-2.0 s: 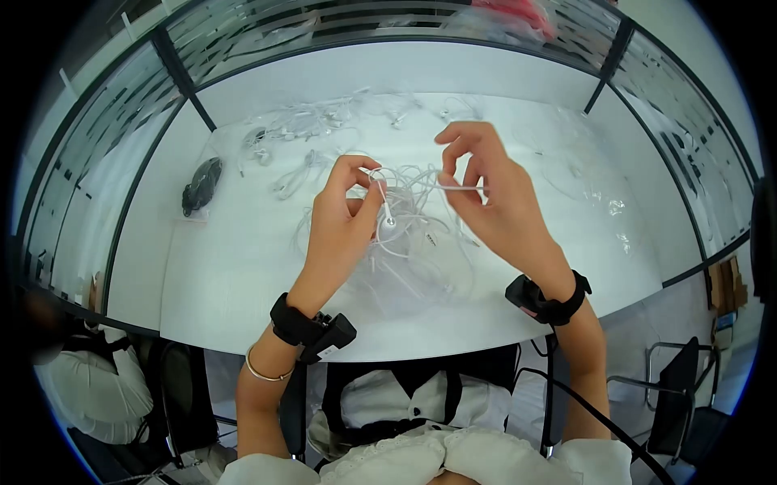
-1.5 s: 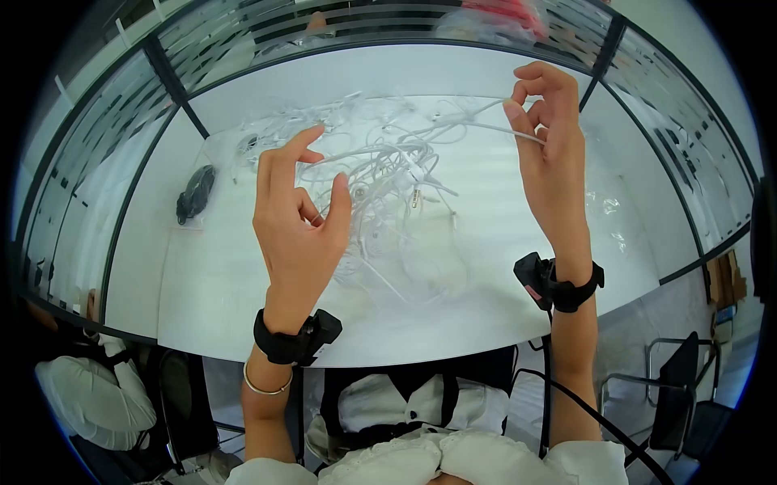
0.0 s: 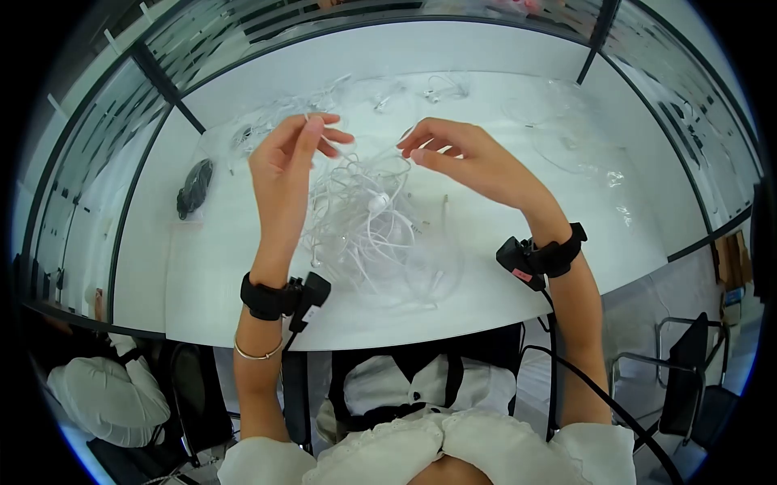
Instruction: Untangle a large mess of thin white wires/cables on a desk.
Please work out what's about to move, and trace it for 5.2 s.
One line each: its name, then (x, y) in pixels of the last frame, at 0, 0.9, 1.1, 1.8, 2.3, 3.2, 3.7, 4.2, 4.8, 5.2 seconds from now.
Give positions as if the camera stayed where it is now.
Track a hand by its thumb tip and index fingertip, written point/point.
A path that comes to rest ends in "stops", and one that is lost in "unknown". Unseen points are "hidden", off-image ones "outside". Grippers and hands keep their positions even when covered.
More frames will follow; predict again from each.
tangled bundle of white earphone cables: (368, 216) (381, 231) (379, 233) (381, 241) (395, 236) (394, 250) (393, 243) (391, 236) stops
left hand: (320, 118)/(335, 119) (157, 112)/(164, 95) (161, 146)/(166, 134) (216, 232)/(228, 216) (390, 224)/(379, 203) (384, 216)/(388, 203) (386, 238)/(396, 198) (374, 217)/(377, 194) (369, 206)/(369, 193) (365, 198)/(369, 186)
right hand: (417, 156)/(405, 151) (485, 161)/(487, 177) (486, 158)/(488, 177) (433, 145)/(432, 162) (394, 146)/(392, 157) (412, 153)/(413, 145) (425, 128)/(430, 122) (436, 129)/(438, 123) (427, 148)/(427, 142) (438, 129)/(440, 124)

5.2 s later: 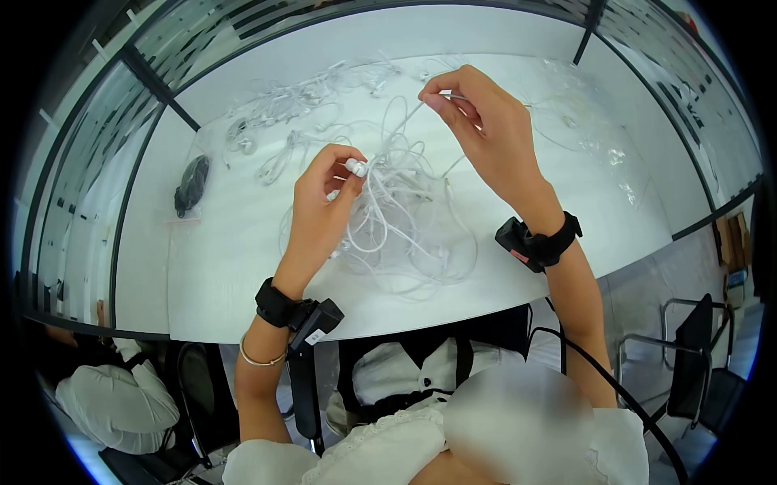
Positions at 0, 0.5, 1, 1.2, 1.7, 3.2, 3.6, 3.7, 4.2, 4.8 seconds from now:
tangled bundle of white earphone cables: (388, 212) (389, 215) (376, 216) (375, 214) (380, 214) (381, 226) (382, 225) (378, 224) (390, 230) (404, 219)
left hand: (358, 175)/(362, 163) (361, 185)/(368, 168) (351, 179)/(347, 166) (357, 180)/(355, 167) (361, 179)/(359, 166) (369, 178)/(366, 173) (342, 163)/(339, 158) (327, 154)/(320, 150) (357, 160)/(363, 131) (383, 185)/(386, 175)
right hand: (431, 100)/(434, 95) (436, 99)/(439, 91) (398, 182)/(394, 171) (396, 187)/(398, 175) (401, 170)/(409, 167) (396, 179)/(392, 171) (413, 177)/(399, 174) (412, 186)/(401, 181) (393, 188)/(390, 178) (432, 145)/(424, 146)

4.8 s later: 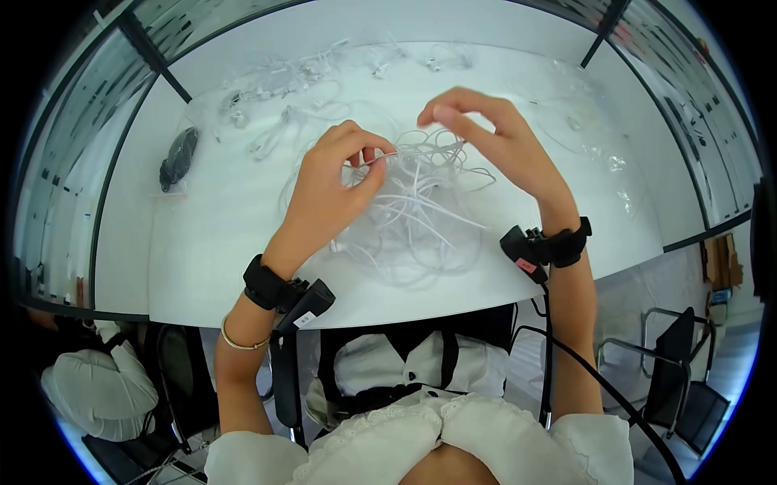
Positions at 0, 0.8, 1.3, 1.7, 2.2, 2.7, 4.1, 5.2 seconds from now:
tangled bundle of white earphone cables: (401, 204) (381, 212) (369, 202) (380, 211) (375, 204) (400, 197) (371, 213) (352, 182)
left hand: (381, 166)/(386, 155) (363, 168)/(372, 168) (304, 120)/(312, 127) (275, 106)/(287, 108) (333, 60)/(341, 58) (368, 133)/(373, 95) (323, 119)/(337, 108) (254, 103)/(258, 97)
right hand: (439, 127)/(429, 129) (404, 177)/(406, 165) (421, 187)/(426, 191) (428, 227)/(443, 225) (372, 164)/(378, 161) (408, 104)/(399, 119) (350, 157)/(367, 142) (479, 104)/(478, 102)

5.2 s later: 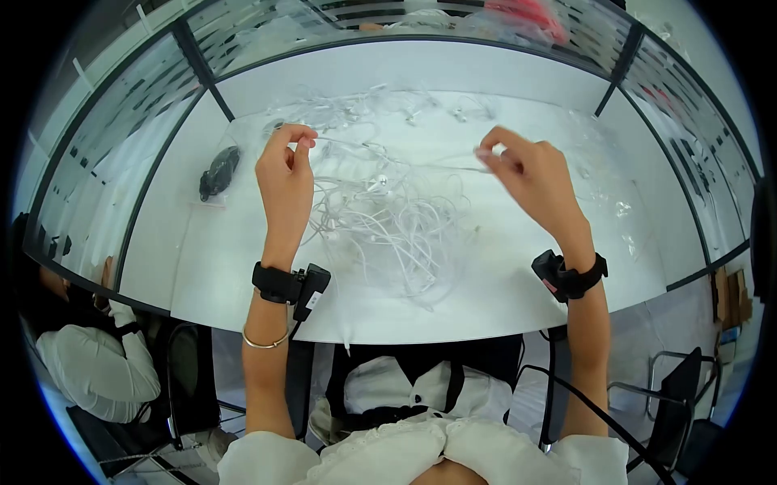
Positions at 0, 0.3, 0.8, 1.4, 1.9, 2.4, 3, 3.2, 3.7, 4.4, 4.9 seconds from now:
tangled bundle of white earphone cables: (386, 218) (415, 227) (427, 227) (401, 232) (403, 241) (415, 239) (405, 238) (404, 245) (409, 225) (362, 173) (364, 210)
left hand: (308, 141)/(312, 137) (389, 178)/(390, 168) (402, 162)/(402, 164) (381, 157)/(372, 166) (395, 183)/(399, 172) (398, 209)/(397, 195) (386, 181)/(397, 165) (394, 188)/(399, 178) (364, 159)/(368, 146) (318, 79)/(332, 104) (348, 96)/(347, 135)
right hand: (494, 158)/(493, 157) (513, 113)/(482, 156) (495, 117)/(475, 137) (410, 191)/(409, 176) (413, 196)/(418, 187) (498, 126)/(479, 129) (417, 181)/(413, 167) (407, 205)/(416, 187) (550, 106)/(530, 105) (578, 71)/(550, 74) (491, 164)/(501, 179)

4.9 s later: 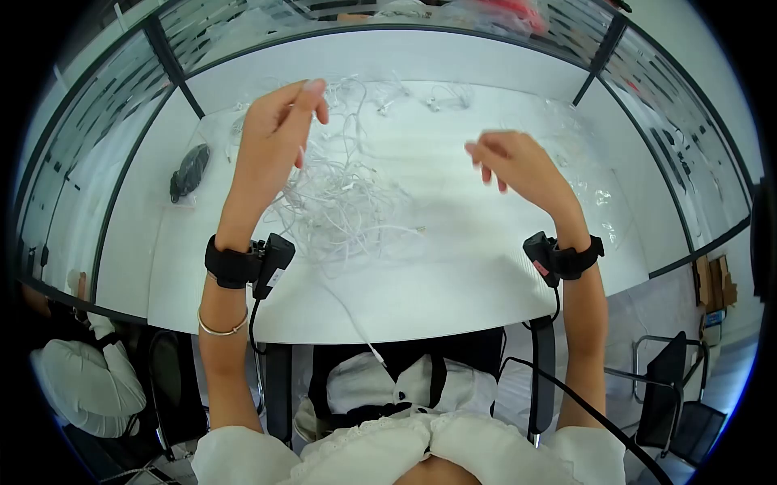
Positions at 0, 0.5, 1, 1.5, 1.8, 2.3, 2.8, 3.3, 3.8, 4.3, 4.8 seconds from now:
tangled bundle of white earphone cables: (338, 204) (362, 193) (353, 165) (342, 186) (325, 133) (303, 138) (307, 150) (322, 166) (309, 160) (319, 173) (337, 194)
left hand: (319, 83)/(318, 125) (376, 165)/(369, 131) (334, 110)/(324, 104) (300, 102)/(304, 101) (215, 63)/(222, 59) (203, 45)/(206, 46) (250, 78)/(253, 84) (319, 134)/(320, 121) (286, 170)/(308, 132) (306, 180)/(320, 157) (382, 236)/(403, 209)
right hand: (470, 153)/(479, 169) (472, 105)/(463, 133) (540, 80)/(517, 106) (460, 142)/(473, 147) (555, 68)/(530, 81) (543, 39)/(543, 68) (491, 143)/(488, 116) (425, 205)/(429, 191) (549, 116)/(539, 127) (559, 110)/(549, 122) (438, 150)/(432, 135)

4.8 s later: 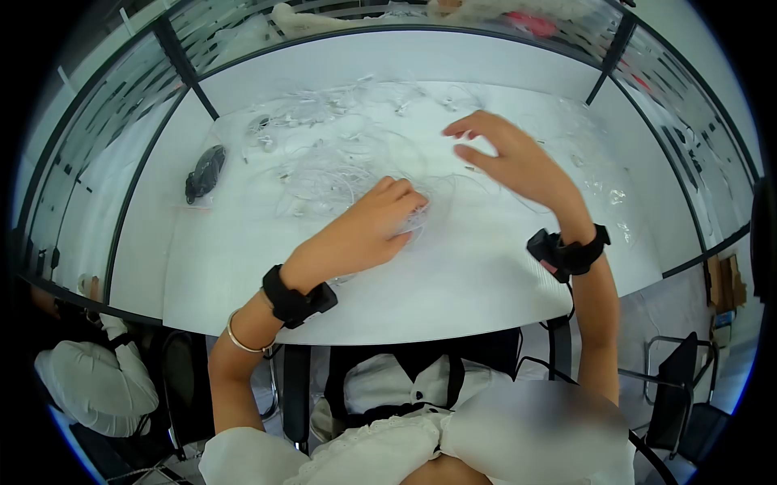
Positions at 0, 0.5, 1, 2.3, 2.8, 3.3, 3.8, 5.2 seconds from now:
tangled bundle of white earphone cables: (358, 194) (364, 179) (407, 193) (371, 196) (384, 195) (400, 191) (408, 227) (414, 208)
left hand: (403, 236)/(424, 209) (436, 226)/(433, 194) (383, 170)/(391, 133) (370, 163)/(367, 156) (362, 133)/(369, 144) (338, 123)/(349, 135) (394, 215)/(400, 200) (426, 148)/(419, 133)
right hand: (460, 150)/(453, 135) (419, 144)/(426, 146) (458, 125)/(479, 154) (517, 96)/(520, 74) (408, 182)/(401, 166) (446, 144)/(435, 144) (461, 199)/(433, 204) (467, 65)/(461, 83)

